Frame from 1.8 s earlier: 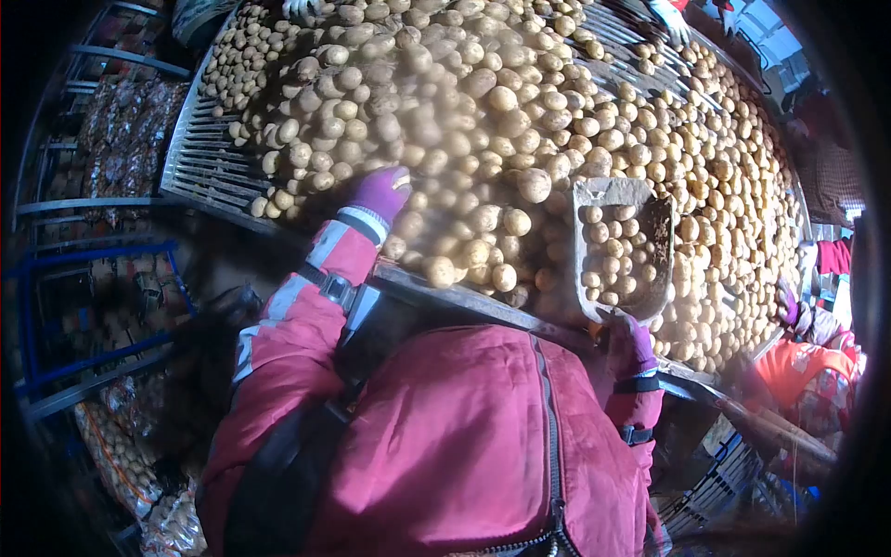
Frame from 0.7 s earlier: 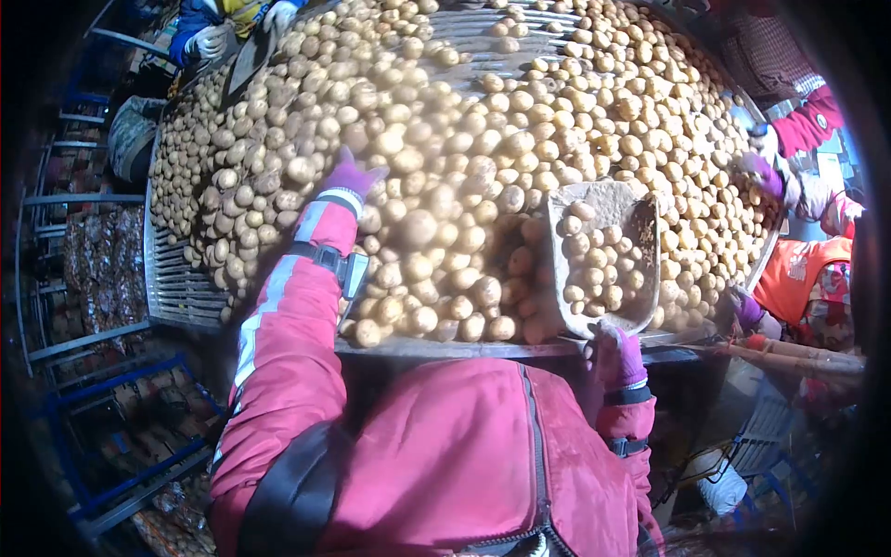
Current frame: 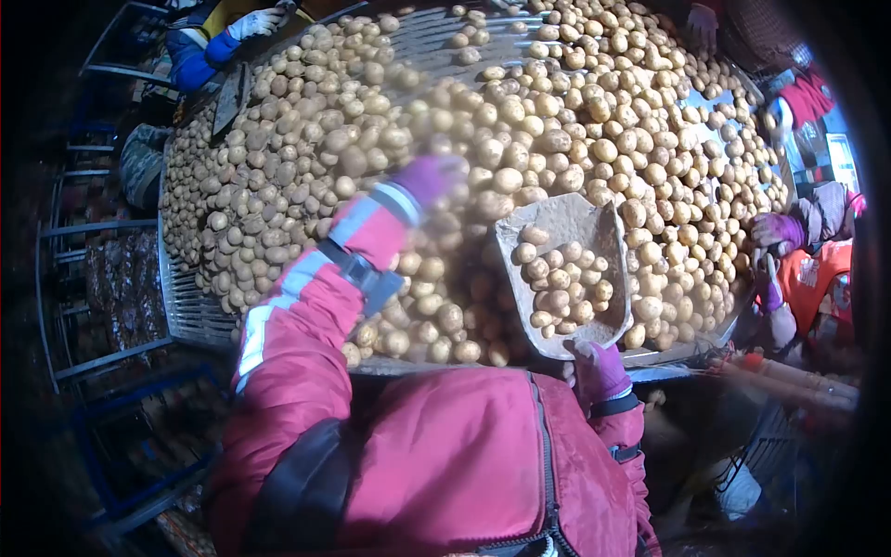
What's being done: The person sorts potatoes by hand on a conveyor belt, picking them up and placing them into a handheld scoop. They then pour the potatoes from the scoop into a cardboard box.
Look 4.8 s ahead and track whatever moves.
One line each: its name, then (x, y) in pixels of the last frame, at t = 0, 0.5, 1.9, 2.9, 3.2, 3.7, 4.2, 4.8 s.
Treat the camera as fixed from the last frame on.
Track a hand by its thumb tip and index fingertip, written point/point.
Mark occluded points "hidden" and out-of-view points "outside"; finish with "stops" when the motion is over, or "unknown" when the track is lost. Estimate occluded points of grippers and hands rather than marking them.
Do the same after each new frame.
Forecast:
grey handheld scoop: (565, 273) (559, 276) (628, 523) (675, 504) (635, 526) outside (622, 456) (426, 368)
yellow potato: hidden (429, 116) (610, 412) (600, 426) (614, 456) hidden hidden hidden
left hand: (459, 172)/(459, 151) (437, 128)/(432, 108) (628, 418)/(634, 404) (607, 437)/(619, 405) (605, 473)/(633, 439) (591, 512)/(611, 497) (589, 479)/(607, 467) (377, 371)/(384, 357)
right hand: (569, 347)/(568, 358) (567, 345)/(554, 344) (604, 522)/(599, 512) (691, 498)/(686, 494) (617, 535)/(613, 528) outside/(546, 552) (592, 514)/(588, 506) (466, 435)/(468, 417)

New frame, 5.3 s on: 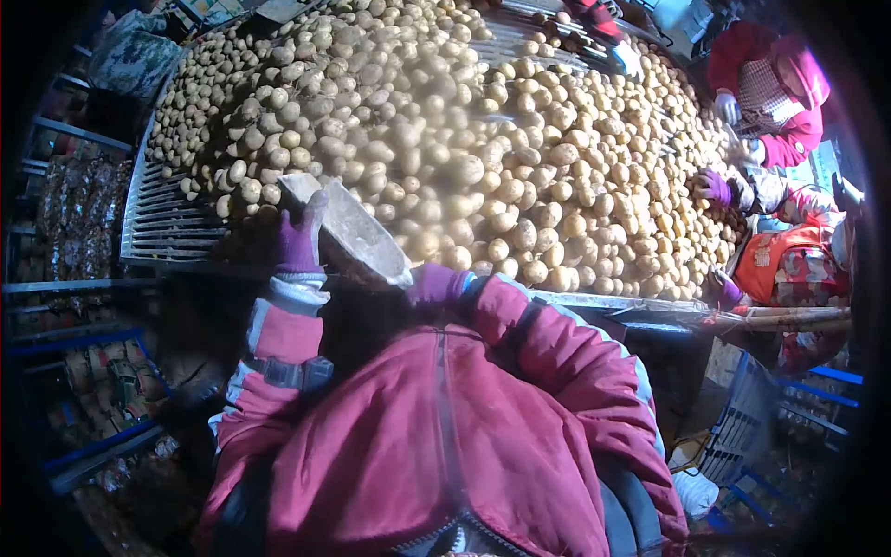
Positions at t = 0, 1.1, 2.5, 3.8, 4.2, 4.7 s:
grey handheld scoop: (355, 234) (488, 180) (556, 112) (410, 187) (438, 215) (563, 223)
left hand: (321, 194)/(294, 199) (466, 166)/(467, 162) (534, 100)/(522, 98) (399, 175)/(364, 158) (435, 226)/(398, 207) (571, 239)/(542, 214)
right hand: (407, 303)/(410, 299) (519, 256)/(523, 253) (584, 181)/(576, 179) (452, 293)/(451, 286) (459, 298)/(457, 301) (591, 291)/(585, 288)

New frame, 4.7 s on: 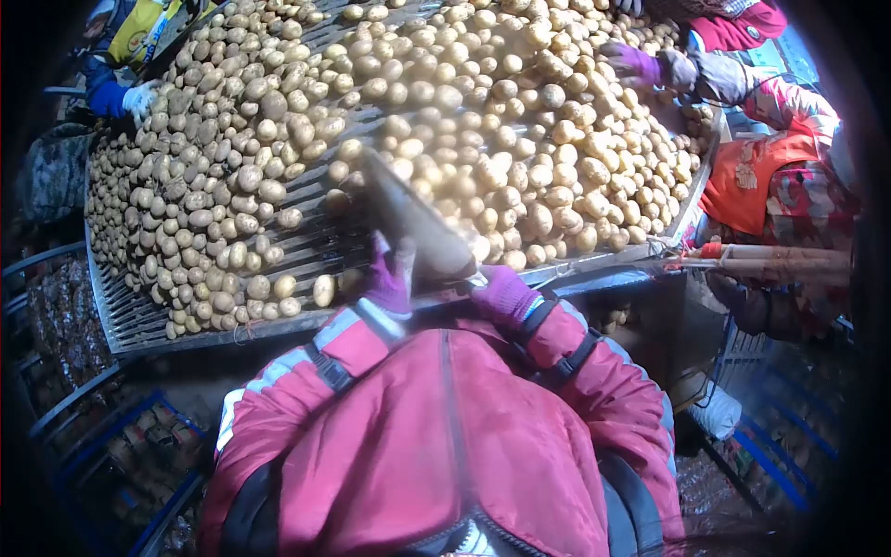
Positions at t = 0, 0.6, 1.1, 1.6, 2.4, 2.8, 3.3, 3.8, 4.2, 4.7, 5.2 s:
grey handheld scoop: (415, 223) (541, 139) (466, 108) (280, 245) (452, 67) (464, 69) (478, 174) (475, 171) (469, 213) (450, 237) (443, 231)
left hand: (423, 243)/(396, 214) (537, 166)/(499, 130) (315, 220)/(305, 202) (262, 256)/(258, 253) (378, 106)/(382, 95) (234, 178)/(223, 159) (300, 178)/(289, 144) (345, 233)/(347, 203) (357, 127)/(361, 123) (370, 137)/(369, 130) (303, 130)/(297, 123)
right hand: (467, 294)/(464, 288) (564, 227)/(566, 231) (497, 220)/(498, 217) (342, 261)/(334, 243) (471, 162)/(474, 161) (478, 175)/(478, 170) (484, 263)/(489, 258) (479, 230)/(466, 239) (479, 277)/(474, 280) (486, 312)/(473, 295) (482, 308)/(470, 290)

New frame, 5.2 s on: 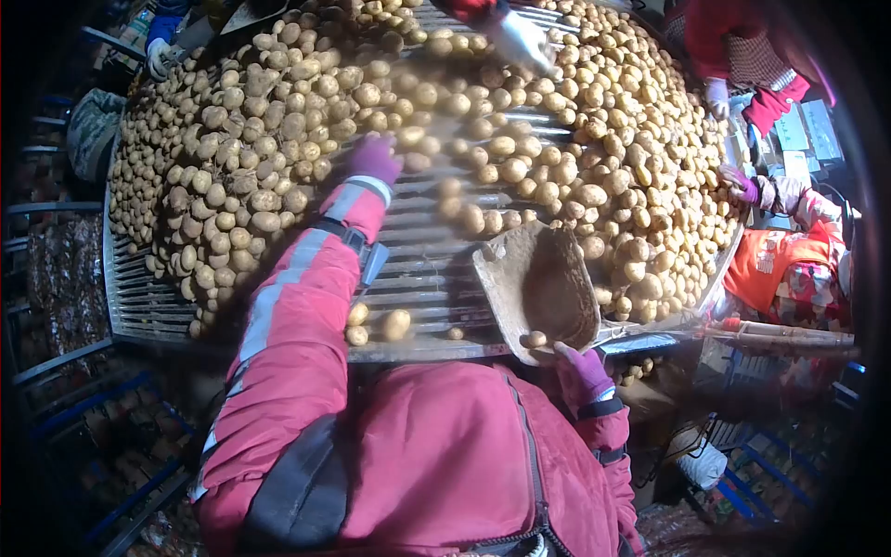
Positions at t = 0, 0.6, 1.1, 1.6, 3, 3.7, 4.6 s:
grey handheld scoop: (537, 290) (532, 271) (516, 262) (527, 267) (530, 244) (518, 236) (469, 264)
left hand: (399, 155)/(392, 145) (368, 128)/(369, 125) (456, 175)/(454, 168) (391, 192)/(386, 172) (315, 279)/(282, 268) (412, 294)/(389, 268) (317, 280)/(304, 254)
right hand: (562, 362)/(556, 346) (557, 345)/(550, 326) (544, 340)/(539, 315) (544, 337)/(535, 331) (559, 299)/(544, 311) (548, 294)/(542, 312) (518, 314)/(517, 321)

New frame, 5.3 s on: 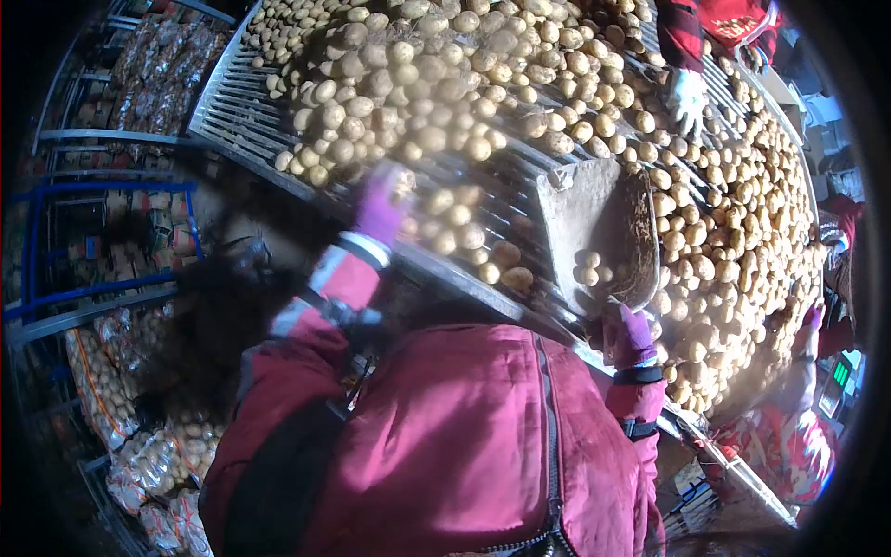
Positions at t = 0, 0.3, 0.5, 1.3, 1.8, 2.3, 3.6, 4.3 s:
grey handheld scoop: (599, 234) (612, 246) (614, 244) (623, 234) (651, 249) (645, 242) (619, 223) (630, 236)
left hand: (409, 194)/(397, 166) (411, 137)/(387, 120) (491, 188)/(493, 150) (498, 150)/(497, 127) (552, 153)/(550, 120) (419, 61)/(398, 30) (431, 21)/(436, 13) (446, 37)/(451, 28)
right hand: (605, 301)/(599, 318) (614, 321)/(605, 324) (619, 312)/(609, 318) (627, 298)/(612, 311) (642, 316)/(622, 318) (635, 308)/(617, 317) (618, 297)/(603, 294) (618, 305)/(605, 308)

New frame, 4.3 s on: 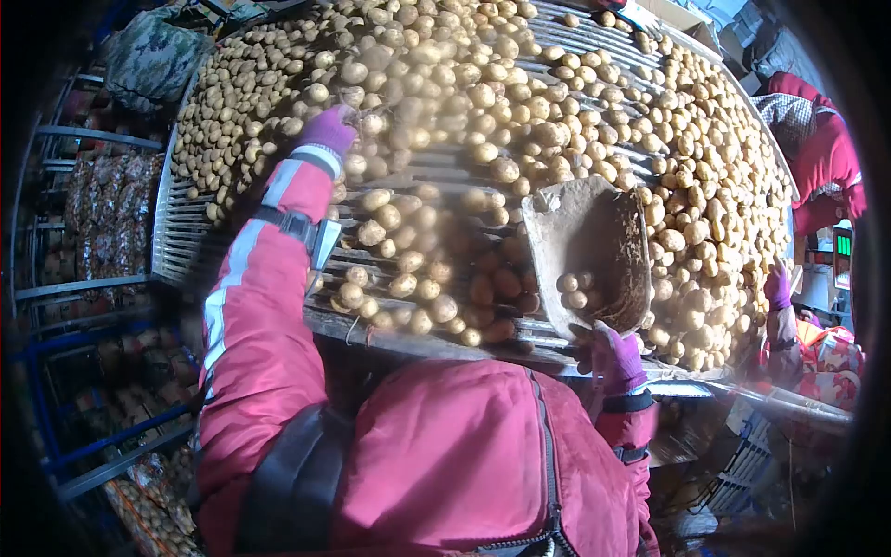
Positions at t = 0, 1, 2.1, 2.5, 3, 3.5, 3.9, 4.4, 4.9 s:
grey handheld scoop: (588, 255) (557, 257) (605, 254) (611, 255) (631, 267) (622, 261) (609, 251) (568, 238) (565, 258)
dirty plastic scrap with roots: (362, 117) hidden (429, 345) (340, 385) hidden hidden hidden hidden hidden
left hand: (348, 126)/(350, 114) (439, 268)/(435, 264) (394, 341)/(405, 338) (317, 352)/(300, 336) (539, 297)/(535, 267) (425, 221)/(421, 208) (352, 185)/(346, 172) (430, 230)/(424, 208) (390, 140)/(374, 118)
right hand: (597, 327)/(587, 331) (595, 325)/(585, 328) (608, 319)/(603, 322) (613, 326)/(610, 331) (634, 329)/(622, 348) (622, 330)/(600, 335) (589, 335)/(585, 324) (574, 309)/(556, 313) (568, 329)/(555, 329)

